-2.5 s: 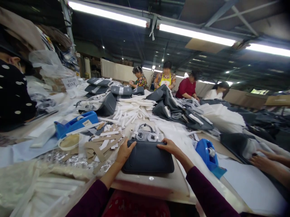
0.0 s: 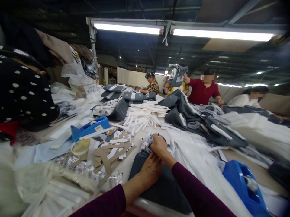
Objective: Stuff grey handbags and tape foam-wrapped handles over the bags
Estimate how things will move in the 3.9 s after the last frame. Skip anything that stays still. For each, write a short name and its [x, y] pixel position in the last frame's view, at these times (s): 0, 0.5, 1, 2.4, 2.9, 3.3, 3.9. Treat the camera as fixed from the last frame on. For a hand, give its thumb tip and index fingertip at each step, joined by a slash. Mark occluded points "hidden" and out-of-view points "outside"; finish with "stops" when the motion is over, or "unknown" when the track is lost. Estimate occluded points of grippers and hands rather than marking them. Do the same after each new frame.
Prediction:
dark grey handbag: [159, 182] [158, 178] hidden [164, 178] stops
long white foam strip: hidden hidden [143, 124] [208, 164] [212, 168] [209, 165] [206, 160]
right hand: [156, 145]/[154, 140] [139, 129]/[136, 127] [147, 127]/[145, 126] [222, 165]/[215, 163] [226, 171]/[218, 166] [223, 168]/[215, 163] [215, 163]/[208, 160]

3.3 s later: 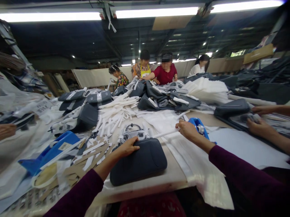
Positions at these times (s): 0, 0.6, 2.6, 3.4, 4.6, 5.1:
long white foam strip: [171, 132] [169, 129] hidden [183, 115] stops
right hand: [181, 129]/[177, 128] [176, 128]/[172, 128] [166, 142]/[157, 137] [162, 142]/[159, 141] [149, 141]/[152, 138] [140, 147]/[134, 142]

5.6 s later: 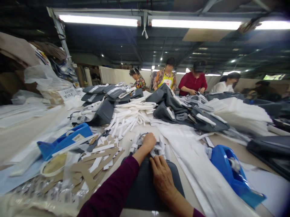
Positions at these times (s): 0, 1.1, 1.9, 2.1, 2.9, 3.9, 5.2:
dark grey handbag: [150, 184] hidden [154, 174] stops
brown hang tag with white label: hidden [90, 142] [124, 109] [159, 111] [172, 127] [160, 129] [160, 139]
right hand: [156, 167]/[149, 161] [104, 130]/[98, 134] [123, 108]/[123, 107] [154, 111]/[154, 110] [170, 127]/[170, 126] [163, 135]/[158, 120] unknown

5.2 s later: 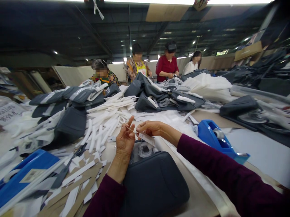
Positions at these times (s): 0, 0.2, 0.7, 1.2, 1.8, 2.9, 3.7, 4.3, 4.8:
brown hang tag with white label: [146, 137] [145, 138] [144, 131] [145, 130] [150, 121] [143, 131] [140, 130] [136, 130] [135, 129]
left hand: [125, 125]/[128, 125] [126, 126]/[127, 125] [126, 125]/[126, 125] [126, 125]/[126, 126] [132, 128]/[132, 129] [135, 137]/[136, 136] [136, 132]/[134, 130] [131, 130]/[125, 127] [131, 129]/[129, 125]

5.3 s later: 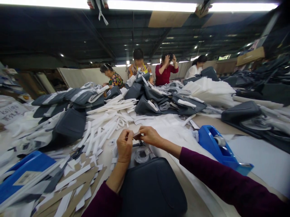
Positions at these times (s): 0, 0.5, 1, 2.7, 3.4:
dark grey handbag: [152, 186] [152, 186] [152, 186] [144, 188] [145, 189]
brown hang tag with white label: [137, 136] [142, 131] [141, 130] hidden hidden
left hand: [133, 133]/[135, 136] [133, 140]/[136, 137] [135, 142]/[139, 139] [134, 144]/[137, 141] [134, 145]/[137, 141]
right hand: [136, 138]/[137, 138] [141, 133]/[139, 134] [141, 131]/[141, 131] unknown

